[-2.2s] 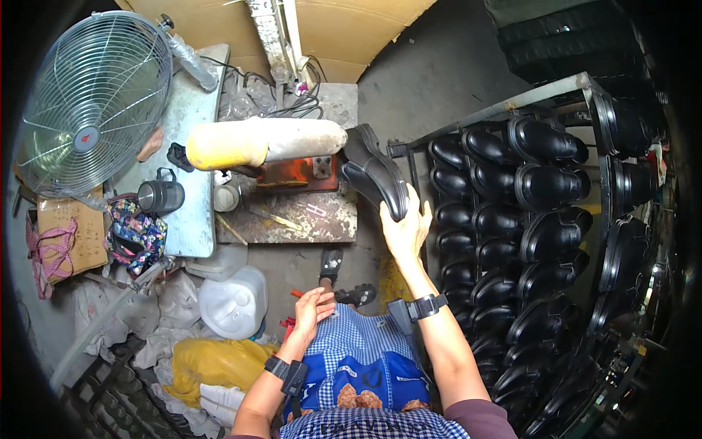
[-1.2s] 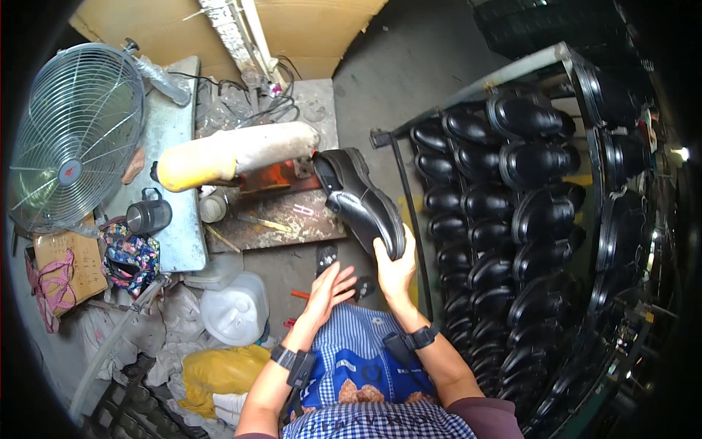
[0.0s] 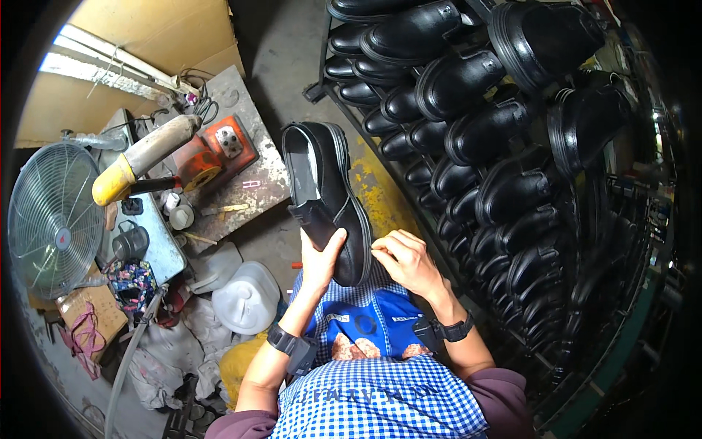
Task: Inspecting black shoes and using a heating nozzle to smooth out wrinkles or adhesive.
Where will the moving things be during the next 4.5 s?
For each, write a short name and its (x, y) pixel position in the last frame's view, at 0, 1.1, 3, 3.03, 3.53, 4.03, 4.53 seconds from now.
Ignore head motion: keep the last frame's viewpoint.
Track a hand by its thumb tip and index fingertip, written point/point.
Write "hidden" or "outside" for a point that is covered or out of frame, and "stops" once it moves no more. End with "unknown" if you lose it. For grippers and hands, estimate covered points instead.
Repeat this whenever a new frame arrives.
black leather slip-on shoe: (327, 202) (322, 211) (437, 229) (446, 231) (516, 249) (323, 180) (271, 136)
left hand: (340, 232)/(318, 214) (339, 245)/(310, 224) (344, 247)/(335, 207) (338, 239)/(335, 205) (341, 220)/(349, 218) (295, 254)/(300, 254) (281, 274)/(288, 270)
right hand: (379, 252)/(382, 248) (378, 265)/(381, 258) (465, 256)/(469, 239) (475, 260)/(483, 240) (533, 293)/(552, 275) (356, 183)/(364, 163) (293, 136)/(309, 116)

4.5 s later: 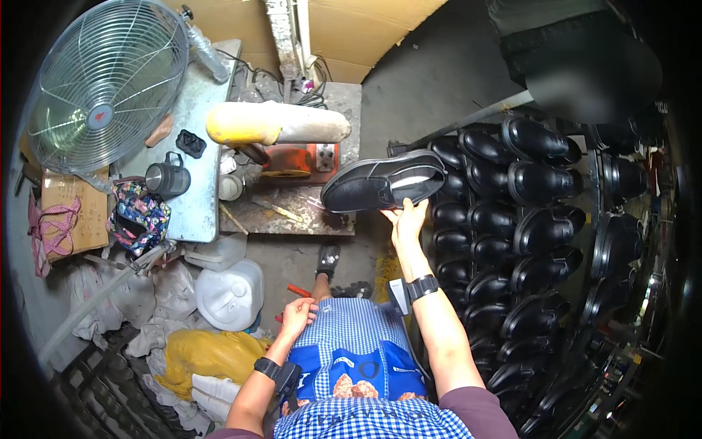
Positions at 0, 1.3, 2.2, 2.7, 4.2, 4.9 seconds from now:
black leather slip-on shoe: (382, 183) (369, 185) (356, 219) (277, 284) (285, 310) (300, 328)
small brush with yellowish wooden handle: (280, 211) (280, 211) (280, 211) (280, 211) (255, 196) (296, 286)
left hand: (308, 301)/(314, 300) (299, 276)/(306, 275) (310, 281)/(303, 270) (240, 305)/(236, 300) (256, 321)/(255, 316) (253, 308)/(261, 298)
right hand: (405, 198)/(420, 187) (396, 195)/(408, 182) (383, 231)/(387, 220) (345, 263)/(339, 273) (260, 192)/(259, 193) (338, 283)/(328, 272)

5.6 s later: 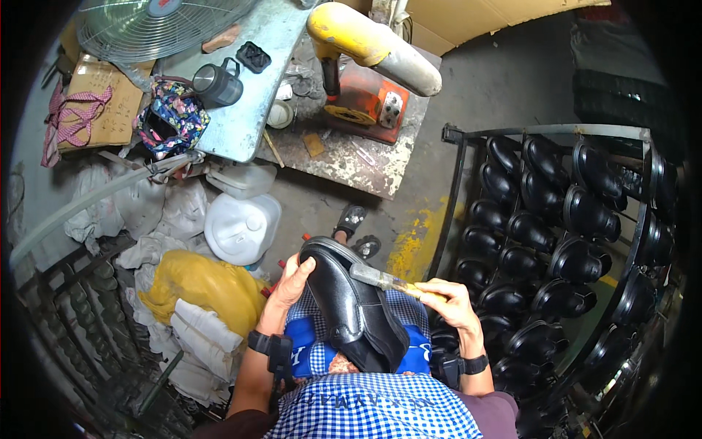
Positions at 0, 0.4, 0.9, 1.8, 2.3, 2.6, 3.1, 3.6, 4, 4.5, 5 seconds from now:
black leather slip-on shoe: (351, 304) (350, 302) (304, 251) (329, 254) (439, 283) (537, 410) (563, 424) (572, 397) stops
black leather slip-on shoe: hidden hidden hidden hidden hidden outside outside outside outside (535, 417) (513, 338)
small brush with yellowish wooden handle: (393, 283) (386, 281) (355, 193) (343, 147) stops
left hand: (313, 260)/(327, 251) (312, 256)/(326, 251) (250, 249)/(263, 247) (277, 253)/(282, 247) (370, 279)/(378, 249) (434, 285)/(439, 287) (432, 265)/(434, 264) (407, 239)/(406, 241) (429, 244)/(430, 248) (465, 262)/(464, 260) (463, 344)/(474, 325)
right hand: (418, 293)/(414, 281) (412, 290)/(406, 278) (373, 208)/(374, 199) (424, 225)/(418, 231) (449, 334)/(454, 337) (528, 438)/outside (565, 437)/outside (541, 427)/(544, 435) outside (497, 430)/(514, 433) (493, 365)/(515, 361)

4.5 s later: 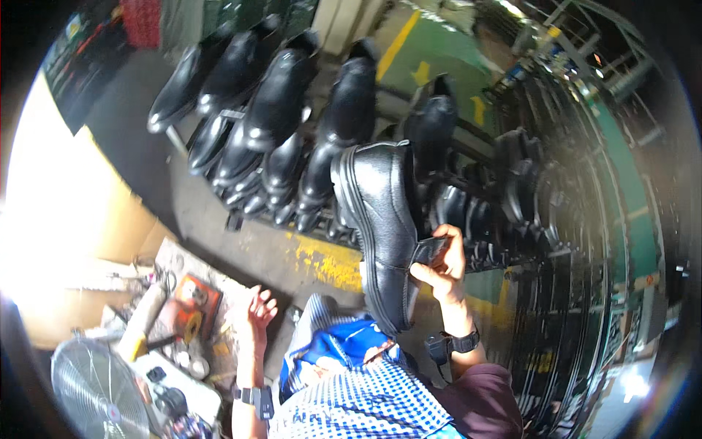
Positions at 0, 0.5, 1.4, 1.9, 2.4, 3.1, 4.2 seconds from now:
black leather slip-on shoe: (384, 233) (292, 270) (266, 274) (442, 203) (472, 150) (472, 150) hidden
black leather slip-on shoe: (518, 176) (518, 176) (518, 176) (518, 176) (518, 176) (509, 179) (245, 271)
left hand: (250, 297)/(259, 289) (297, 312)/(291, 297) (221, 293)/(228, 278) (258, 290)/(269, 283) (294, 289)/(300, 283) (308, 281)/(312, 275) (285, 355)/(288, 348)
right hand: (414, 267)/(438, 232) (316, 288)/(326, 256) (315, 293)/(311, 291) (434, 264)/(473, 253) (505, 150)/(512, 137) (524, 211)/(517, 210) (277, 275)/(274, 280)

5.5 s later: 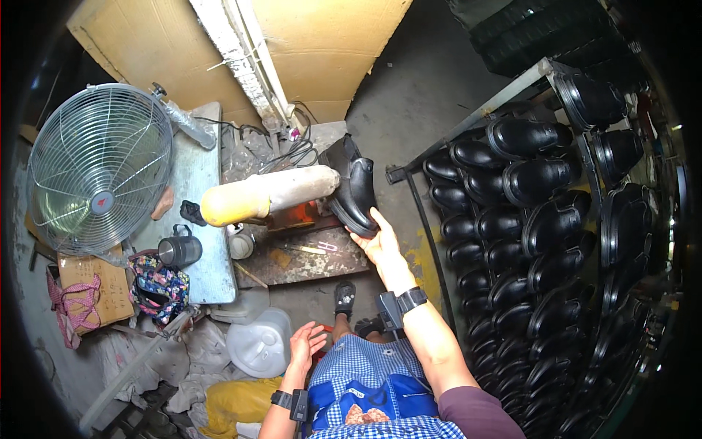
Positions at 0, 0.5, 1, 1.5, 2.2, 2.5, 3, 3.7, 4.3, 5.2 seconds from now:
black leather slip-on shoe: (351, 187) (351, 199) (388, 268) (363, 193) (360, 196) (382, 259) (436, 334) (576, 385) (593, 384) hidden
black leather slip-on shoe: (586, 416) (586, 416) (586, 416) (586, 416) (586, 416) (586, 416) (586, 416) (586, 416) (586, 416) (606, 416)
left hand: (307, 328)/(313, 323) (308, 330)/(314, 324) (333, 306)/(340, 300) (323, 332)/(330, 327) (313, 327)/(319, 322) (313, 305)/(322, 300) (384, 295)/(394, 278) (427, 306)/(436, 297) (471, 320)/(475, 318) unknown
right hand: (373, 209)/(361, 212) (375, 223)/(367, 224) (420, 298)/(410, 296) (382, 219)/(381, 214) (386, 220)/(379, 221) (419, 297)/(417, 273) (465, 368)/(486, 337) (526, 429)/(544, 413) (563, 436)/(553, 433) outside/(568, 424)

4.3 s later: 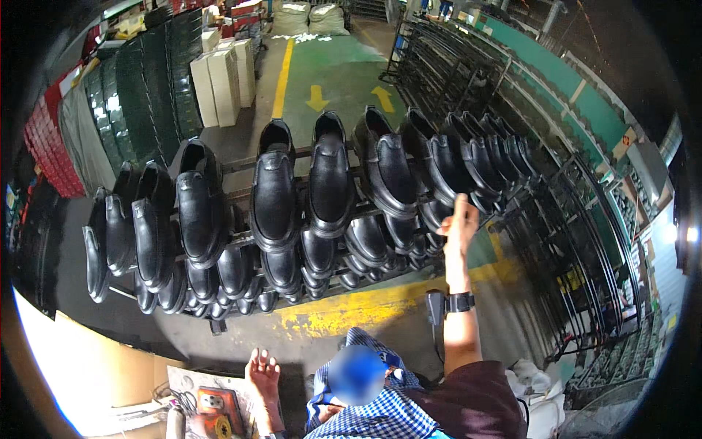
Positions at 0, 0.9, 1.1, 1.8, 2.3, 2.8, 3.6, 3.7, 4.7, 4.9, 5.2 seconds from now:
black leather slip-on shoe: (437, 159) (420, 140) (269, 227) (213, 380) (196, 390) (188, 396) (185, 396) (185, 396) (245, 385) (258, 397) (267, 381)
left hand: (250, 361)/(257, 351) outside outside outside outside outside outside/(262, 438) outside/(262, 438) (242, 436)/(247, 427) (227, 420)/(229, 410) (228, 401)/(224, 391)
right hand: (459, 195)/(455, 207) (446, 224)/(419, 213) (351, 278)/(326, 282) (234, 370)/(237, 379) (208, 383)/(215, 388) (199, 390)/(206, 394) (204, 394)/(187, 380) (204, 394)/(186, 380) (269, 369)/(259, 354) (294, 364)/(280, 351) (319, 349)/(301, 332)

